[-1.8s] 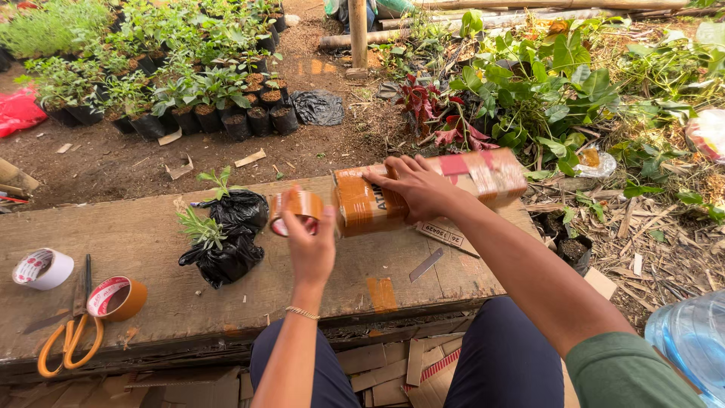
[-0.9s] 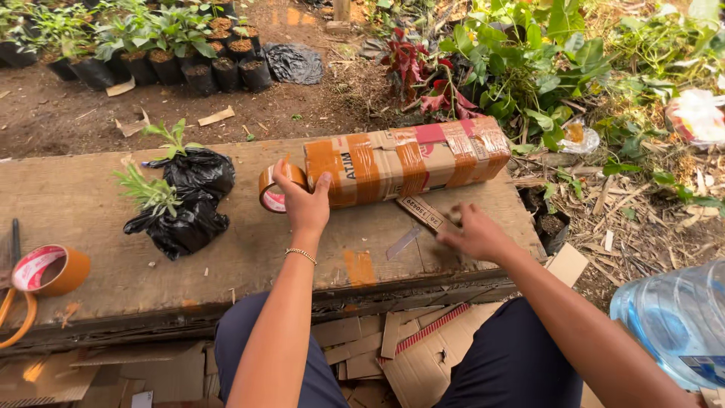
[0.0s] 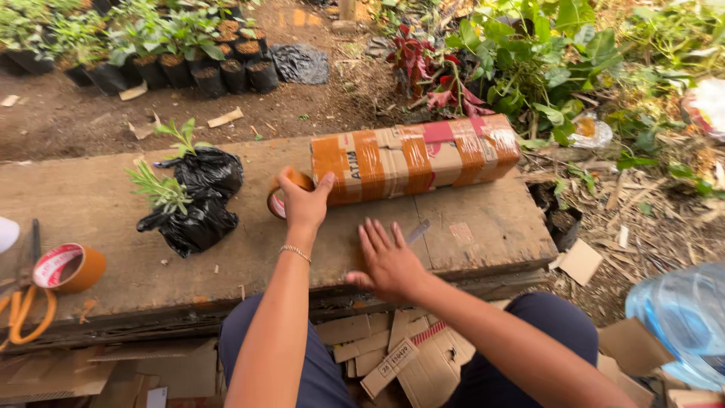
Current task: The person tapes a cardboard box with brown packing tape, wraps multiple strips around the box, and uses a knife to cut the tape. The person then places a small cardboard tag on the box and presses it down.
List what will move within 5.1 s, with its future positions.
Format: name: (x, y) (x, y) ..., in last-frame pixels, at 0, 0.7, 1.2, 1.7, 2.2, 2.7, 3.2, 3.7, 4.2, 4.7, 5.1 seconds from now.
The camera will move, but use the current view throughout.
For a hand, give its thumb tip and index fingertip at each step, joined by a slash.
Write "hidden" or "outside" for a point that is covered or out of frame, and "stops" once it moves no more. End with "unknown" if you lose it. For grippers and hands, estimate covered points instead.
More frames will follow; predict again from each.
long taped cardboard box: (415, 160) (415, 169) (420, 164) (419, 157) (419, 157) (418, 160) (431, 190) (439, 192) stops
brown packing tape roll: (290, 194) (289, 193) (307, 165) (459, 230) (314, 174) (282, 187) (291, 205) (306, 205) (289, 218) (308, 208) (338, 214)
thin metal knife blade: (417, 232) (414, 253) (515, 222) (517, 217) (532, 225) stops
left hand: (332, 175)/(290, 167) (317, 176)/(284, 170) (353, 180)/(331, 154) (475, 244)/(477, 217) (318, 169)/(305, 152) (299, 183)/(285, 167) (305, 203)/(294, 193) (315, 203)/(309, 184) (275, 199)/(281, 186) (298, 194)/(306, 183) (312, 181)/(330, 176)
right hand: (347, 275)/(362, 226) (431, 260)/(433, 252) (521, 233)/(532, 234) (509, 223)/(519, 228) (459, 158)/(466, 159) (381, 203)/(362, 137) (390, 230)/(372, 165) (381, 243)/(376, 167) (374, 250)/(367, 176) (380, 259)/(359, 203) (348, 269)/(355, 195)

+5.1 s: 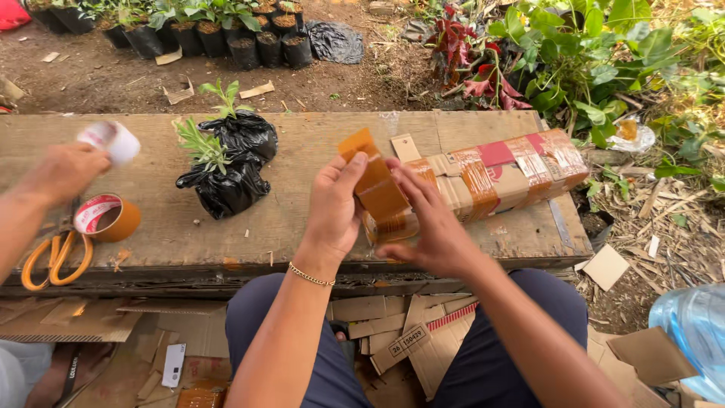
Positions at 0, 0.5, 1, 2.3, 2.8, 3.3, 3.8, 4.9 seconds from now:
brown packing tape roll: (379, 190) (396, 188) (398, 190) (411, 250) (410, 251) (410, 250) (408, 250) (409, 243)
left hand: (359, 154)/(376, 151) (394, 151)/(389, 163) (392, 147)/(385, 151) (387, 149)/(382, 152) (387, 154)/(382, 157) (386, 152)/(381, 158) (385, 161)/(378, 169) (379, 172)/(378, 174)
right hand: (382, 246)/(399, 172) (391, 228)/(402, 198) (396, 218)/(404, 197) (409, 243)/(405, 230) (406, 242)/(403, 231) (406, 241)/(403, 229) stops

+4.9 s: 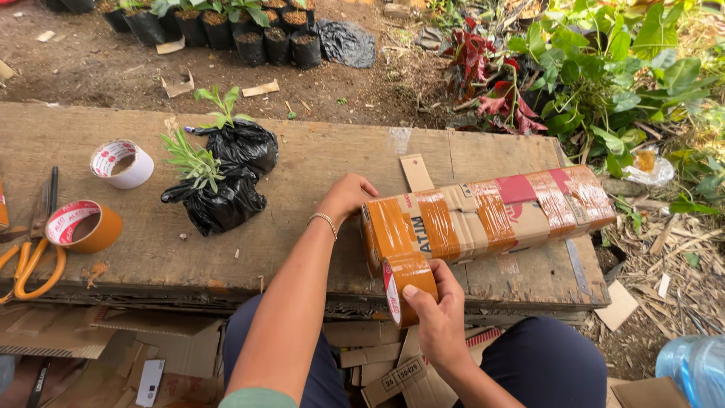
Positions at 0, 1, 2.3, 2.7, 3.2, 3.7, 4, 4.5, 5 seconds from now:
brown packing tape roll: (410, 289) (405, 289) (400, 308) (394, 317) (400, 307) (401, 314) (407, 316) (405, 312) (405, 310)
left hand: (380, 194)/(379, 195) (410, 176)/(398, 187) (436, 193)/(403, 193) (444, 215)/(404, 208) (459, 236)/(415, 186) (363, 212)/(364, 165) (377, 297)/(353, 210) (391, 284)/(353, 196) (384, 280)/(358, 191)
right hand: (411, 287)/(409, 271) (409, 288)/(395, 274) (403, 300)/(391, 307) (395, 300)/(387, 310) (400, 294)/(391, 302) (405, 293)/(395, 301) (410, 298)/(407, 302) (409, 309)/(410, 299) (410, 304)/(396, 296)

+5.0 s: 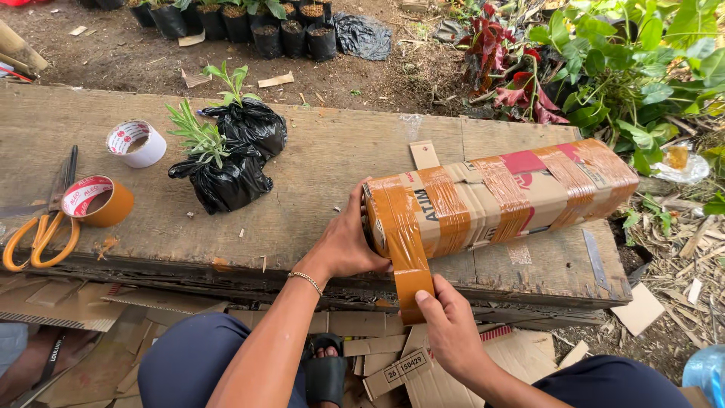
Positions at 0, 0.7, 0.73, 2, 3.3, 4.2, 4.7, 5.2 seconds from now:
long taped cardboard box: (498, 199) (491, 188) (492, 187) (489, 176) (501, 197) (505, 187) stops
brown packing tape roll: (415, 298) (424, 243) (424, 241) (405, 267) (419, 268) (421, 222) (419, 197) (416, 197)
left hand: (393, 267)/(367, 174) (392, 252)/(338, 173) (393, 256)/(339, 171) (400, 216)/(356, 150) (405, 205)/(373, 184) (409, 183)/(411, 166) (404, 175)/(409, 161) (421, 256)/(373, 163)
right hand: (420, 292)/(406, 284) (428, 230)/(417, 215) (429, 226)/(417, 211) (405, 244)/(397, 258) (419, 243)/(406, 259) (443, 198)/(418, 210) (432, 184)/(414, 190) (428, 184)/(408, 199)

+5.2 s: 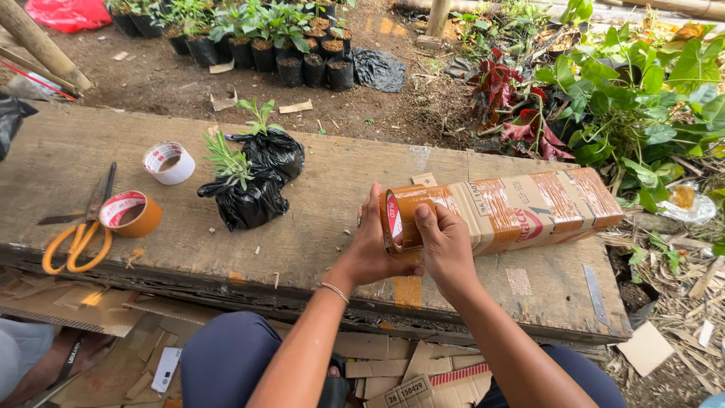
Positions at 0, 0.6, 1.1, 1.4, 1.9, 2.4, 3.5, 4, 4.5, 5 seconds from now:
long taped cardboard box: (501, 213) (494, 211) (493, 209) (492, 210) (494, 212) (495, 213) (488, 224) (488, 221) (483, 207) (479, 199)
brown packing tape roll: (412, 218) (411, 236) (416, 296) (414, 312) (410, 309) (417, 320) (419, 325) (409, 284) (404, 241) (400, 233)
left hand: (419, 273)/(375, 187) (416, 247)/(366, 184) (419, 249)/(366, 181) (421, 252)/(366, 181) (414, 243)/(420, 203) (415, 251)/(431, 234) (396, 258)/(412, 222) (399, 232)/(407, 201) (368, 217)/(373, 176) (410, 265)/(355, 184)
right hand: (422, 206)/(406, 219) (422, 228)/(409, 225) (420, 283)/(411, 288) (417, 293)/(409, 300) (419, 290)/(408, 299) (420, 304)/(413, 309) (425, 308)/(416, 309) (411, 258)/(403, 267) (425, 208)/(395, 222) (426, 196)/(398, 212)

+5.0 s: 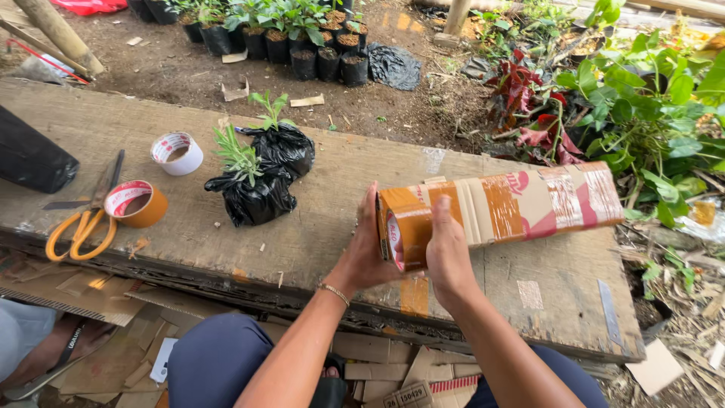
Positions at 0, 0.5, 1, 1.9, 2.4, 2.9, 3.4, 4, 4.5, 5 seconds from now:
long taped cardboard box: (498, 210) (506, 212) (495, 217) (499, 216) (506, 236) (508, 238) (500, 218) (504, 218) (497, 219) (491, 214)
brown packing tape roll: (412, 238) (407, 221) (408, 224) (413, 310) (417, 310) (420, 302) (420, 263) (419, 237) (417, 238) (420, 302)
left hand: (420, 271)/(370, 184) (417, 261)/(375, 182) (415, 259)/(372, 183) (414, 253)/(376, 181) (415, 245)/(379, 193) (414, 245)/(370, 198) (407, 222)/(409, 204) (367, 239)/(358, 181) (421, 267)/(372, 193) (412, 261)/(372, 187)
right hand: (443, 202)/(411, 216) (413, 219)/(402, 219) (423, 225)/(405, 228) (420, 291)/(408, 308) (433, 287)/(414, 302) (434, 270)/(416, 286) (431, 254)/(417, 259) (428, 242)/(417, 243) (431, 242)/(416, 240) (431, 284)/(416, 295)

